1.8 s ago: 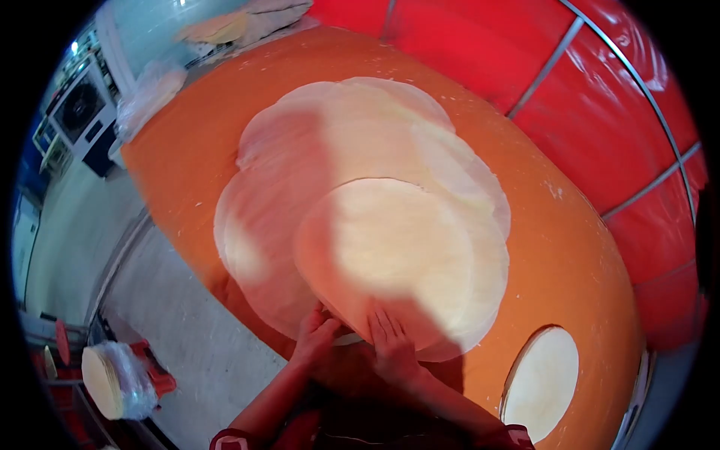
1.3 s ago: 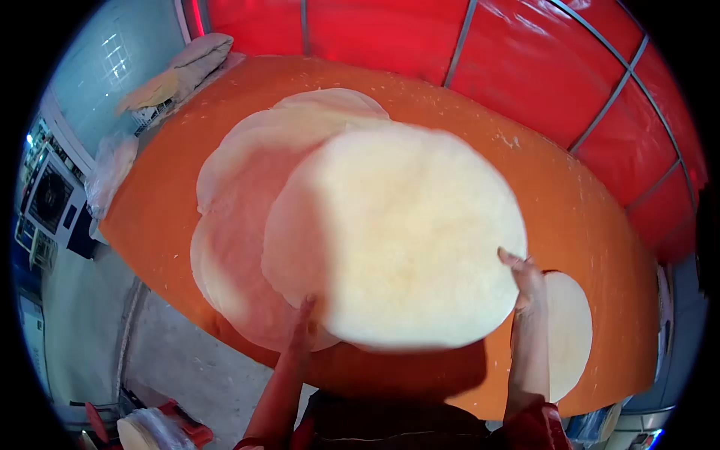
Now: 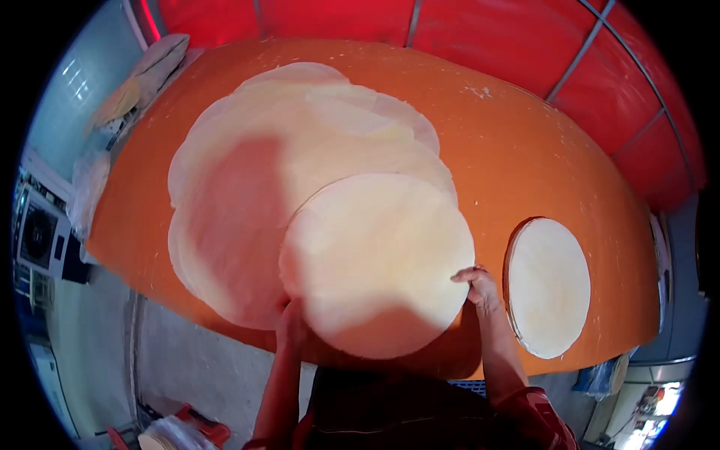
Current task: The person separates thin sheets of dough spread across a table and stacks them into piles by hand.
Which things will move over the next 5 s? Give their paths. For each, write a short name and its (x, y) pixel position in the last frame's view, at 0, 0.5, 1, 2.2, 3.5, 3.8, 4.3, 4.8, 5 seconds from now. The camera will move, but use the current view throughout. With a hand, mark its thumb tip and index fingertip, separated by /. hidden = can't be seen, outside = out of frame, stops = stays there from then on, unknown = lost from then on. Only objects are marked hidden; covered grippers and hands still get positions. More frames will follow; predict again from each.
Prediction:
stack of round dough sheets: (377, 264) (375, 259) (365, 272) (371, 282) (556, 295) (551, 292) (556, 271) stops
left hand: (299, 292)/(298, 298) (286, 264)/(281, 260) (291, 314)/(292, 292) (298, 309)/(282, 299) (512, 294)/(509, 271) (514, 289)/(509, 275) (381, 279)/(374, 270) (254, 278)/(252, 270) (247, 252)/(245, 244)
right hand: (458, 276)/(458, 268) (449, 270)/(449, 262) (446, 283)/(452, 275) (449, 278)/(453, 265) (593, 301)/(595, 293) (587, 308)/(594, 296) (561, 242)/(556, 235) (383, 128)/(380, 117) (349, 127)/(353, 107)

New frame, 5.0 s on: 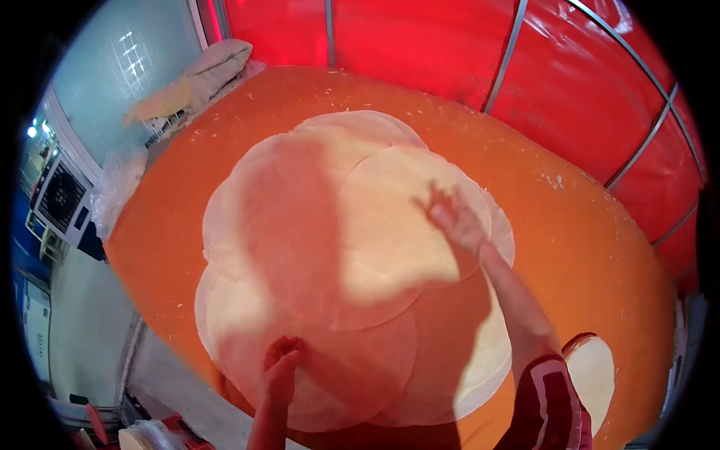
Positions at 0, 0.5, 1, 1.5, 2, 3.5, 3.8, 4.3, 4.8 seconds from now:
stack of round dough sheets: (411, 214) (404, 214) (334, 189) (323, 252) (275, 193) (453, 286) (439, 320) (444, 281) (457, 238)
left hand: (292, 354)/(290, 342) (289, 316)/(284, 313) (276, 292)/(267, 289) (279, 287)/(279, 284) (222, 331)/(210, 317) (364, 368)/(366, 365) (381, 378)/(385, 368) (276, 299)/(279, 293) (296, 224)/(300, 223)
right hand: (430, 222)/(436, 196) (411, 273)/(412, 262) (344, 251)/(335, 243) (298, 308)/(293, 292) (326, 233)/(313, 224) (455, 355)/(444, 339) (428, 377)/(425, 358) (497, 309)/(498, 304) (511, 255)/(518, 251)

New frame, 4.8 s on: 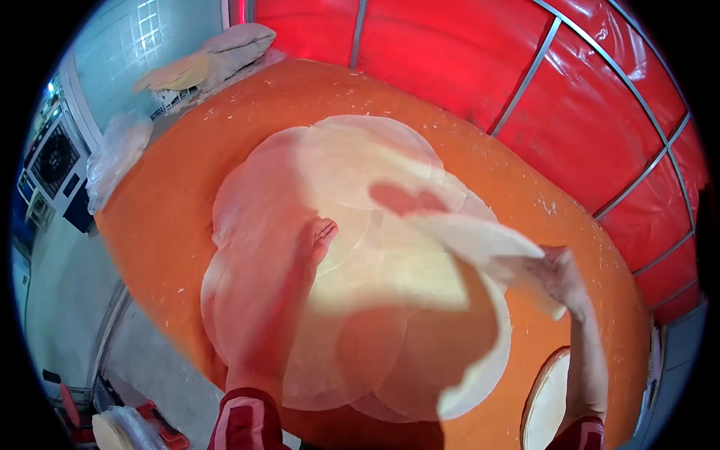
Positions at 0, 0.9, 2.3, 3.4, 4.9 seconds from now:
stack of round dough sheets: (484, 247) (502, 238) (558, 190) (451, 294) (327, 425)
left hand: (320, 218)/(323, 218) (336, 173)/(335, 176) (333, 112)/(333, 118) (303, 430)/(299, 411) outside/(302, 448)
right hand: (528, 266)/(533, 263) (551, 238)/(549, 233) (594, 170)/(590, 162) (475, 313)/(467, 299) outside

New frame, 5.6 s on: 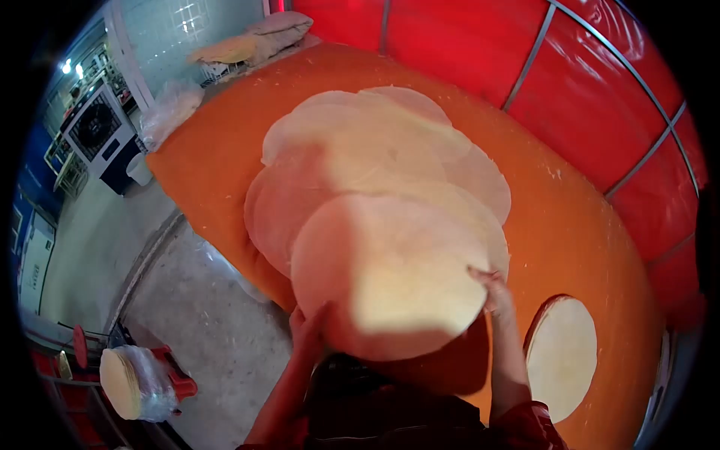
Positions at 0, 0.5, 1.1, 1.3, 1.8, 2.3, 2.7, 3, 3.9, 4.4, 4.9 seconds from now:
stack of round dough sheets: (388, 276) (388, 279) (533, 336) (604, 350) (569, 371) (563, 364) (558, 351) stops
stack of round dough sheets: hidden hidden hidden hidden hidden hidden hidden (463, 253) (309, 143) (324, 193) (313, 195)
left hand: (327, 302)/(325, 294) (314, 300)/(310, 298) (491, 303)/(486, 284) (586, 321)/(587, 306) (538, 371)/(536, 366) (527, 363)/(524, 343) (482, 330)/(478, 320) (349, 300)/(343, 297) (290, 263)/(278, 249) (289, 261)/(278, 242) (270, 254)/(271, 221)
right hand: (470, 273)/(470, 259) (458, 290)/(465, 287) (563, 323)/(568, 305) (627, 352)/(632, 340) (585, 387)/(590, 380) (585, 386)/(592, 382) (599, 366)/(605, 357) (494, 314)/(485, 301) (340, 140)/(338, 141) (329, 247)/(322, 238) (306, 249)/(304, 233)

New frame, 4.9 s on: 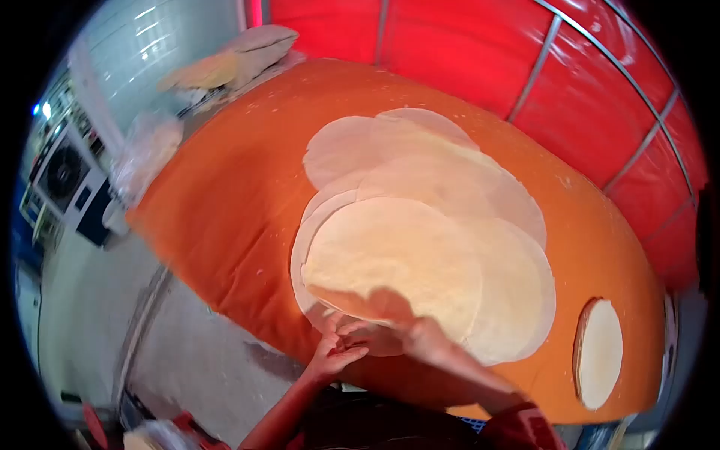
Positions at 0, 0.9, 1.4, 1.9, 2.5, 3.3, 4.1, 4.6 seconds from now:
stack of round dough sheets: (394, 268) (473, 164) (426, 212) (460, 174) (512, 271) (507, 257) (367, 257) (459, 141)
left hand: (360, 349)/(345, 308) (372, 238)/(372, 238) (374, 224)/(372, 227) (401, 224)/(402, 228) (452, 288)/(450, 280) (417, 294)/(417, 267) (294, 259)/(311, 265) (304, 254)/(296, 246)
right hand: (402, 334)/(394, 316) (508, 159)/(501, 157) (404, 256)/(411, 235) (513, 186)/(510, 180) (506, 314)/(504, 300) (537, 281)/(535, 275) (333, 320)/(333, 289) (493, 139)/(487, 137)

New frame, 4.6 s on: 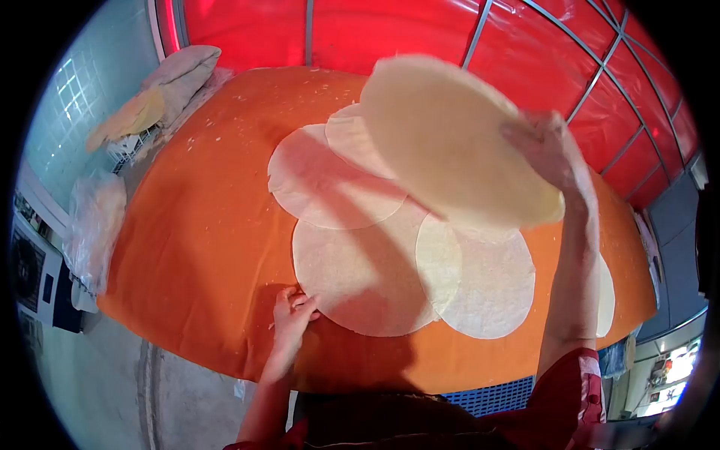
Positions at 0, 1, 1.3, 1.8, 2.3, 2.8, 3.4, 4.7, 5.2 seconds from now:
stack of round dough sheets: (456, 146) (522, 176) (489, 248) (488, 261) (509, 145) (396, 243) (369, 289) (476, 306) hidden
left hand: (314, 295)/(298, 287) (423, 305)/(425, 298) (431, 305)/(428, 296) (449, 306)/(448, 287) (310, 278)/(306, 277) (322, 310)/(321, 309) (322, 328)/(322, 316) (397, 299)/(392, 283) unknown
right hand: (502, 148)/(492, 144) (545, 230)/(536, 206) (486, 305)/(487, 285) (480, 327)/(489, 306) (557, 178)/(554, 178) (396, 295)/(393, 280) (367, 355)/(364, 328) (521, 321)/(524, 305) unknown

